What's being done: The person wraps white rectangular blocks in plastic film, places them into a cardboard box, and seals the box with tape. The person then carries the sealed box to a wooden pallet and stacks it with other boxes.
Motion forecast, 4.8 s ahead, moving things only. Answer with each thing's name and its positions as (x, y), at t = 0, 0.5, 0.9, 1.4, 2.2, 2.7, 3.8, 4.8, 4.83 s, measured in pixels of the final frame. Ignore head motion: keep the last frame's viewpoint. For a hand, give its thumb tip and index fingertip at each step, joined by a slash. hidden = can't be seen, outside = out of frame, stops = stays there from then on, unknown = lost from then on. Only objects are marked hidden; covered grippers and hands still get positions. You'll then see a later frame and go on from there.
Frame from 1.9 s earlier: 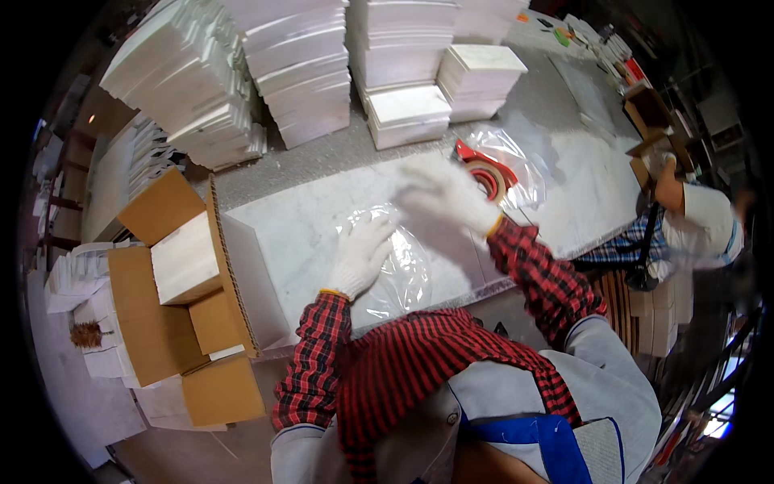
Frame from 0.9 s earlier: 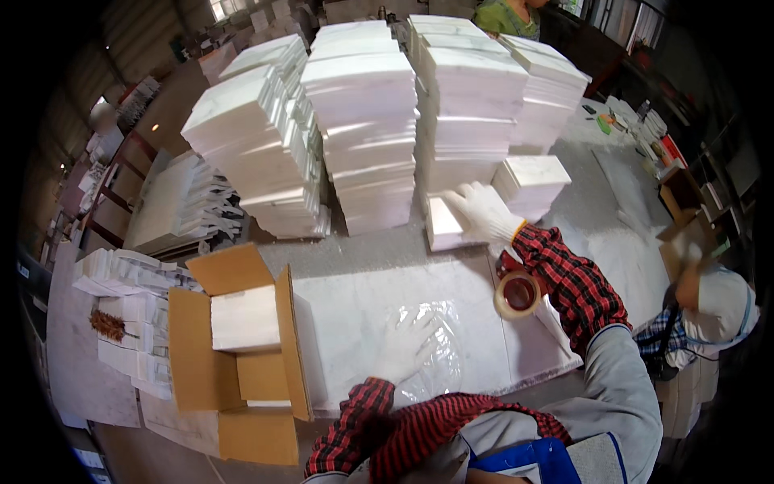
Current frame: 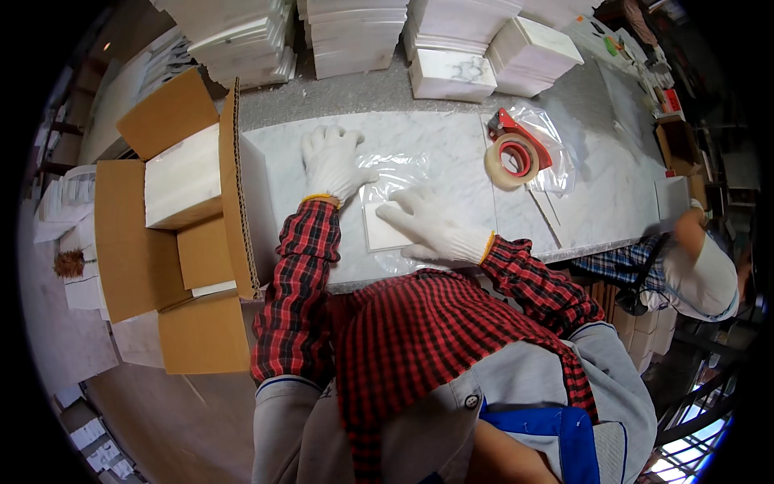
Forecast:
clear plastic film: (394, 181) (398, 179) (391, 189) (407, 231) (428, 237) (424, 228) (425, 255) (415, 261) (415, 261)
grey-veined white marble block: (455, 69) (455, 69) (455, 69) (455, 69) (455, 69) (445, 71) (407, 209) (413, 226) (413, 226)
left hand: (373, 177)/(358, 140) (372, 173)/(359, 157) (368, 167)/(358, 164) (373, 182)/(368, 175) (424, 245)/(426, 206) (429, 255)/(434, 217) (406, 278)/(421, 257) (371, 228)/(343, 202) (375, 228)/(348, 202)
right hand: (407, 244)/(383, 210) (406, 242)/(387, 219) (404, 243)/(388, 220) (412, 197)/(406, 150) (445, 266)/(435, 255) (455, 85)/(440, 52) (425, 230)/(397, 178) (465, 207)/(454, 196) (467, 207)/(456, 196)

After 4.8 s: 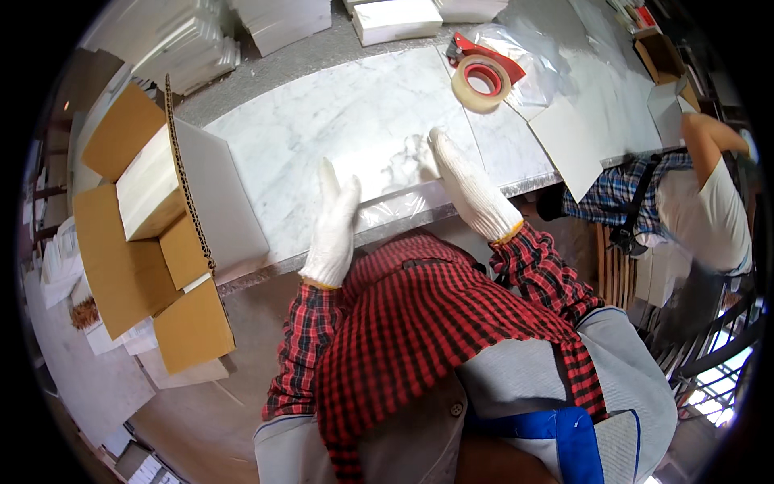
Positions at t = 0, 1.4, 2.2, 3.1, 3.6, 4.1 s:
clear plastic film: (397, 206) (407, 247) (428, 246) (389, 96) (364, 107) (365, 107)
left hand: (342, 177)/(317, 162) (397, 194)/(400, 127) (366, 223)/(379, 196) (348, 156)/(349, 161) (339, 146)/(339, 146) (327, 150)/(314, 138)
right hand: (440, 136)/(431, 133) (425, 252)/(417, 253) (450, 230)/(431, 241) outside (401, 125)/(405, 97) (411, 126)/(398, 107)

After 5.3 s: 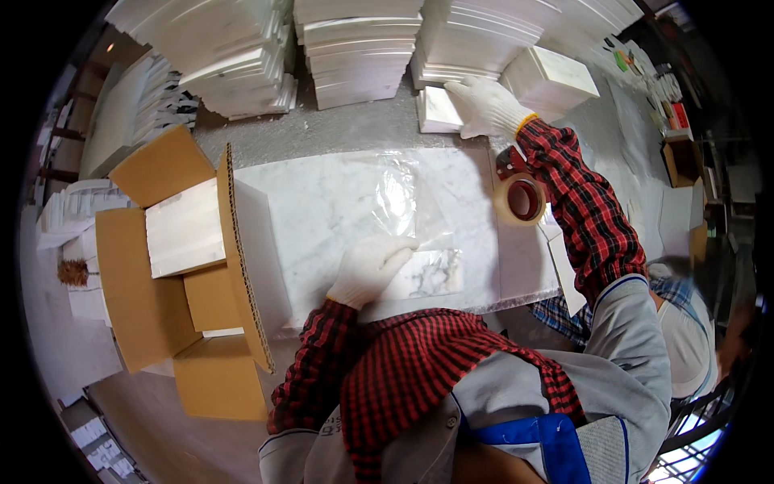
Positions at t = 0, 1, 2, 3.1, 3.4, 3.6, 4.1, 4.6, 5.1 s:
clear plastic film: (405, 203) (405, 196) (407, 207) (404, 332) (416, 300) (418, 295) (425, 298) (420, 294) (419, 297)
white marble block: (447, 109) (426, 290) (423, 278) stops
white marble block: hidden (461, 114) (461, 114) (461, 114) (461, 114) (461, 114) (455, 111) (444, 111) (443, 128)
left hand: (406, 252)/(412, 245) (388, 208)/(409, 215) (392, 290)/(404, 240) (368, 347)/(390, 323) (430, 340)/(443, 318) (416, 315)/(421, 297) (416, 310)/(422, 298) (397, 315)/(399, 314) (364, 321)/(362, 310)
right hand: (469, 125)/(456, 93) (447, 309)/(425, 265) (442, 286)/(432, 223) (432, 343)/(417, 338) (424, 335)/(412, 327) (435, 331)/(426, 329) (461, 138)/(461, 100) (459, 129)/(440, 94) (458, 160)/(441, 107)

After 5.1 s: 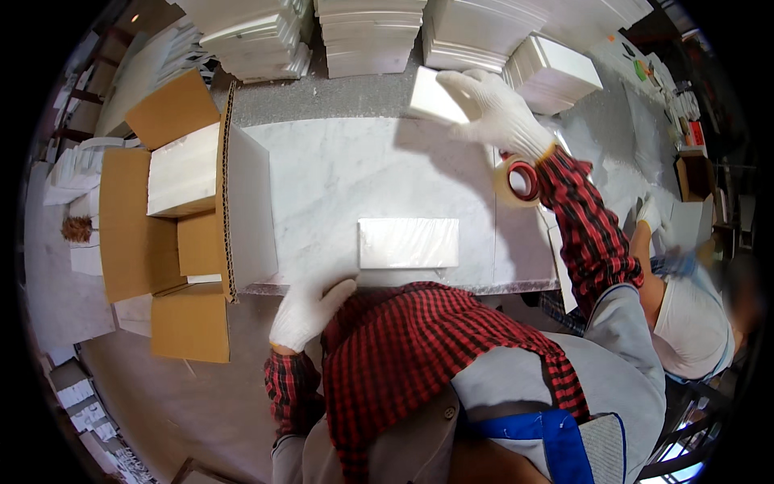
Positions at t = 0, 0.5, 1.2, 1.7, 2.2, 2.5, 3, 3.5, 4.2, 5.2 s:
clear plastic film: (405, 264) (403, 286) (403, 286) (400, 295) (424, 351) (421, 196) (404, 196) (408, 197) (390, 186) (406, 179)
white marble block: (445, 99) (402, 247) (412, 241) (412, 246) (412, 246) (412, 246) (412, 246) (412, 246) (412, 246) hidden
white marble block: hidden (463, 96) (463, 96) (463, 96) (463, 96) (463, 96) (463, 96) (452, 95) (415, 215) (416, 243)
left hand: (348, 284)/(348, 275) (374, 272)/(393, 202) (337, 216)/(357, 196) (347, 254)/(332, 194) (392, 280)/(405, 260) (396, 188)/(391, 191) (381, 209)/(374, 206) (382, 217)/(373, 217) (384, 204)/(378, 198) (346, 204)/(351, 188)
right hand: (458, 132)/(445, 81) (416, 264)/(395, 214) (488, 209)/(467, 200) (432, 288)/(443, 265) (483, 315)/(456, 322) (465, 153)/(442, 145) (456, 134)/(456, 117) (474, 118)/(454, 77) (441, 234)/(430, 161) (492, 199)/(471, 190)

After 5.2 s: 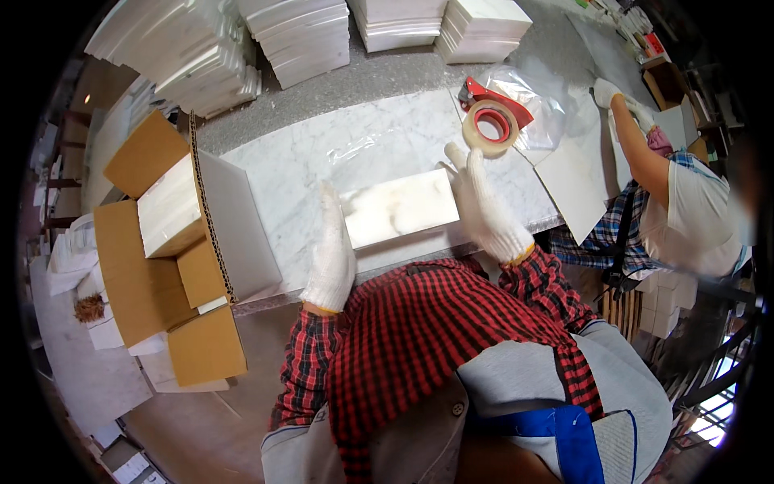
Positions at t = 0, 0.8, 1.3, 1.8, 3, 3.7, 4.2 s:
clear plastic film: (375, 155) (382, 154) (394, 214) (398, 227) (395, 206) (398, 217) (392, 211)
left hand: (322, 192)/(328, 182) (354, 179)/(328, 141) (333, 238)/(331, 203) (392, 237)/(382, 180) (340, 199)/(319, 185) (389, 247)/(338, 189) (399, 254)/(333, 192)
right hand: (462, 148)/(443, 149) (423, 144)/(414, 98) (453, 251)/(433, 248) (400, 238)/(399, 190) (424, 192)/(423, 152) (427, 251)/(424, 180) (434, 210)/(438, 161)

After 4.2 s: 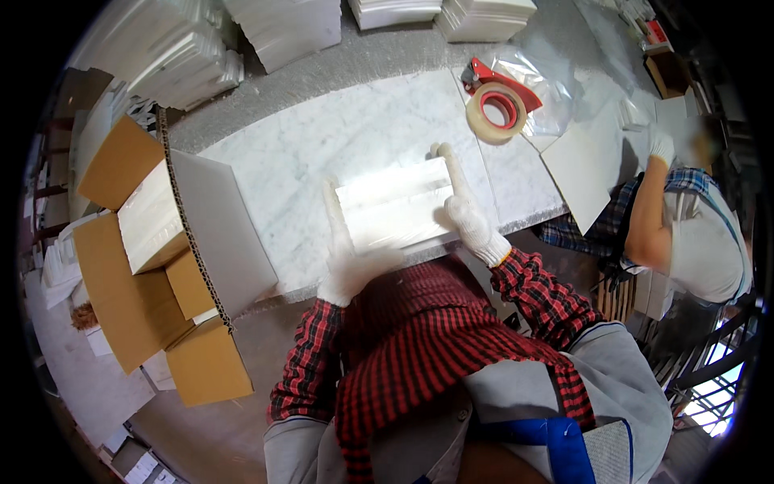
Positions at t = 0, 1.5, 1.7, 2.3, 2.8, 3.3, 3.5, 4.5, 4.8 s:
clear plastic film: (395, 206) (142, 312) (149, 293) (180, 301) (184, 299) (244, 260) (232, 264) hidden hidden
white marble block: (395, 206) (142, 312) (149, 293) (180, 301) (184, 299) (244, 260) (232, 264) hidden hidden
cardboard box: (173, 260) (173, 260) (173, 260) (173, 260) (173, 260) (213, 225) (210, 232) (213, 272) (223, 268)
left hand: (403, 251)/(329, 185) (173, 346)/(97, 284) (170, 327)/(110, 265) (191, 331)/(142, 265) (177, 331)/(147, 281) (268, 314)/(241, 307) (257, 309)/(233, 302) (193, 274)/(134, 256) (170, 246)/(147, 227)
right hand: (442, 207)/(443, 149) (199, 301)/(109, 278) (203, 296)/(119, 262) (231, 303)/(155, 272) (200, 283)/(150, 248) (202, 100)/(208, 103) (213, 105)/(217, 105) (248, 245)/(234, 132) (223, 205)/(239, 125)

